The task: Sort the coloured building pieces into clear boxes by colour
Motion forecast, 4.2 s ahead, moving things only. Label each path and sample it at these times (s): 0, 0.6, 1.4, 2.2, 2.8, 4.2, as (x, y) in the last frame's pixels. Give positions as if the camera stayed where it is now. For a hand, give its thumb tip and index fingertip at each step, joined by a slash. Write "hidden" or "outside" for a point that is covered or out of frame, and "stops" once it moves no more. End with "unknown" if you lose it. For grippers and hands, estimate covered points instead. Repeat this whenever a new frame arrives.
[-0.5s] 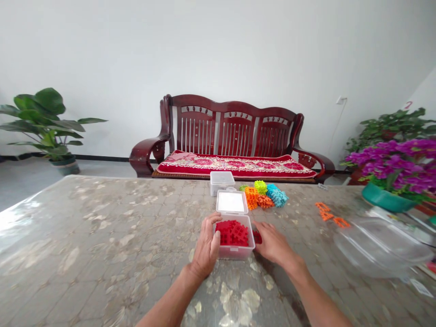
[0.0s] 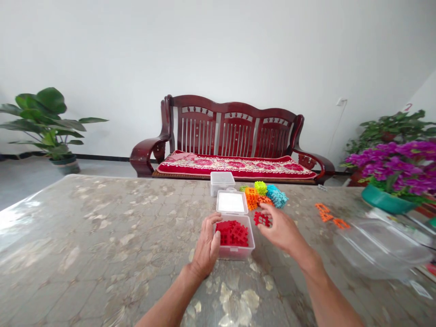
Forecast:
red lattice building piece: (262, 219) (237, 234) (240, 236) hidden hidden hidden
right hand: (261, 226)/(257, 207) (242, 234)/(235, 235) (249, 205)/(241, 202) (241, 234)/(235, 223) (224, 256)/(228, 222) (234, 246)/(237, 221)

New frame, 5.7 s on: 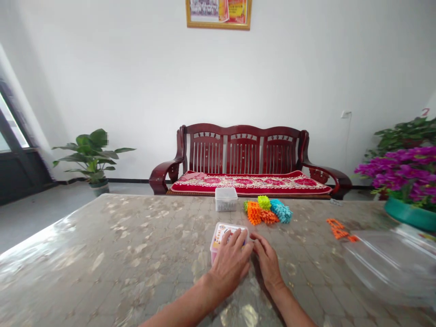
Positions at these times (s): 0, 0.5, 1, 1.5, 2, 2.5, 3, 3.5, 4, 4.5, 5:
clear hinged box of red pieces: (228, 243) (197, 217) (200, 200) stops
clear plastic tub: (393, 263) (393, 263) (393, 263) (393, 263) (393, 263) (393, 263) (393, 263) (393, 263) (393, 263) (401, 264) (285, 229)
clear plastic lid: (398, 253) (398, 253) (398, 253) (398, 253) (398, 253) (398, 253) (398, 253) (398, 253) (398, 253) (406, 252) (286, 221)
left hand: (247, 262)/(253, 243) (207, 226)/(211, 213) (203, 209)/(211, 197) (206, 208)/(212, 194) (224, 244)/(224, 231) (226, 247)/(224, 234) (226, 246)/(224, 235) (225, 249)/(225, 237) (225, 254)/(226, 241) (225, 256)/(227, 243) (225, 250)/(226, 231)
right hand: (256, 240)/(251, 235) (250, 245)/(246, 243) (250, 247)/(245, 246) (249, 247)/(244, 246) (250, 247)/(245, 244) (250, 247)/(245, 243) (249, 246)/(244, 243) (250, 250)/(243, 246) (306, 227)/(299, 215) (362, 239)/(353, 231) (280, 239)/(267, 235)

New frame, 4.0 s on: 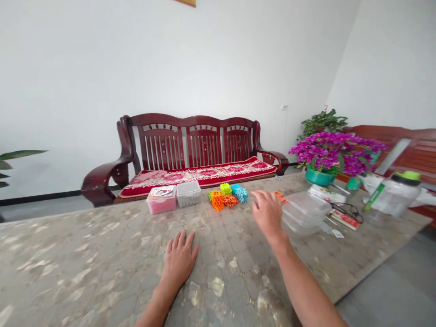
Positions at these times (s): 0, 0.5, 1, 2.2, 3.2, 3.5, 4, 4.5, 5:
clear plastic tub: (306, 211) (309, 211) (241, 209) (201, 233) (202, 234) (201, 232) (200, 230) (201, 230) (201, 236)
clear plastic lid: (308, 203) (311, 203) (239, 202) (200, 225) (201, 226) (200, 225) (200, 222) (200, 221) (203, 224)
left hand: (192, 246)/(193, 233) (192, 248)/(194, 235) (191, 242)/(190, 225) (198, 253)/(203, 243) (194, 251)/(203, 234) (193, 248)/(196, 225) (193, 248)/(197, 239) (192, 247)/(201, 236) (206, 251)/(206, 249)
right hand: (256, 203)/(250, 195) (290, 201)/(285, 197) (235, 218)/(225, 217) (202, 246)/(197, 251) (201, 244)/(198, 254) (204, 241)/(199, 245) (206, 239)/(199, 240) (208, 235)/(202, 237) (213, 228)/(208, 229)

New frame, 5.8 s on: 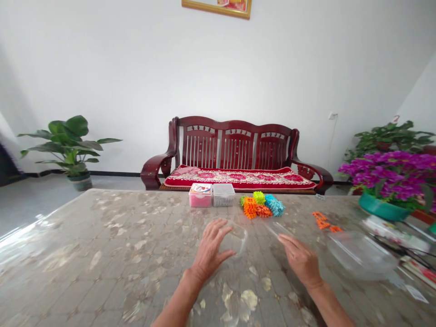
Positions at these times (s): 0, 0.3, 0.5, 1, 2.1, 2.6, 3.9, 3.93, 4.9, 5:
clear plastic tub: (230, 239) (229, 240) (229, 239) (230, 237) (230, 226) stops
orange square-frame building piece: hidden hidden hidden hidden hidden hidden (248, 200) (248, 200) (237, 206) (234, 210)
left hand: (236, 253)/(232, 229) (222, 250)/(219, 216) (221, 250)/(219, 217) (222, 246)/(218, 217) (225, 237)/(222, 219) (225, 236)/(221, 221) (226, 238)/(220, 211) stops
right hand: (289, 244)/(277, 238) (287, 259)/(280, 254) (284, 263)/(280, 256) (283, 259)/(279, 247) (286, 258)/(283, 251) (264, 214)/(260, 206) (233, 224)/(228, 214) (236, 219)/(231, 211) (243, 224)/(238, 206) (241, 228)/(236, 211)

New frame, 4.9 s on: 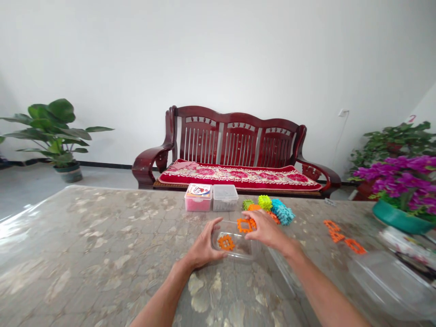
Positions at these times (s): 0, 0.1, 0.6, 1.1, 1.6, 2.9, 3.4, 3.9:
clear plastic tub: (232, 241) (232, 240) (231, 238) (226, 234) stops
orange square-frame building piece: (246, 224) (242, 231) (233, 236) stops
stack of orange building pieces: (255, 211) (255, 211) (255, 211) (255, 211) (256, 215) (256, 214) (256, 216) (255, 224)
solid orange square building piece: (254, 207) (254, 207) (254, 207) (254, 207) (255, 209) (255, 207) (255, 208) (254, 218)
left hand: (226, 253)/(221, 220) (226, 254)/(221, 219) (225, 249)/(218, 218) (219, 243)/(214, 215) stops
right hand: (247, 236)/(241, 214) (245, 241)/(239, 219) (272, 217)/(267, 207) (268, 234)/(264, 225) (256, 225)/(264, 219) (256, 223)/(265, 216) (258, 225)/(266, 217) (258, 234)/(265, 223)

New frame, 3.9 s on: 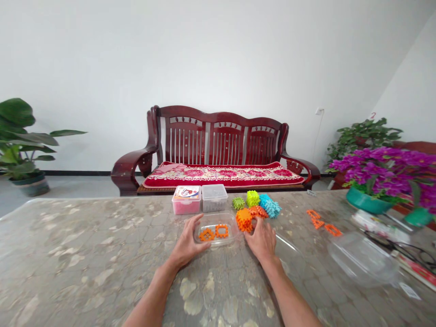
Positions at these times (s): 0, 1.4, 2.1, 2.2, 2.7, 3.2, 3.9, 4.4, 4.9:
clear plastic tub: (215, 232) (220, 247) (218, 258) (218, 258) (218, 258) (218, 257) stops
stack of orange building pieces: (245, 221) (268, 262) (256, 268) stops
solid orange square building piece: (244, 214) (254, 238) (255, 237) (254, 236) (232, 254) (225, 263) stops
solid orange square building piece: hidden hidden hidden hidden hidden (252, 236) (222, 245) (206, 259) (206, 259)
left hand: (209, 241)/(203, 216) (213, 260)/(205, 227) (208, 275)/(202, 236) (209, 276)/(202, 236) (210, 275)/(204, 235) (209, 273)/(204, 235) stops
right hand: (249, 230)/(255, 219) (255, 256)/(260, 236) (258, 243)/(252, 222) (259, 242)/(252, 222) (241, 260)/(231, 237) (259, 242)/(250, 223) (226, 255)/(217, 235) (254, 237)/(247, 222) (262, 244)/(251, 225)

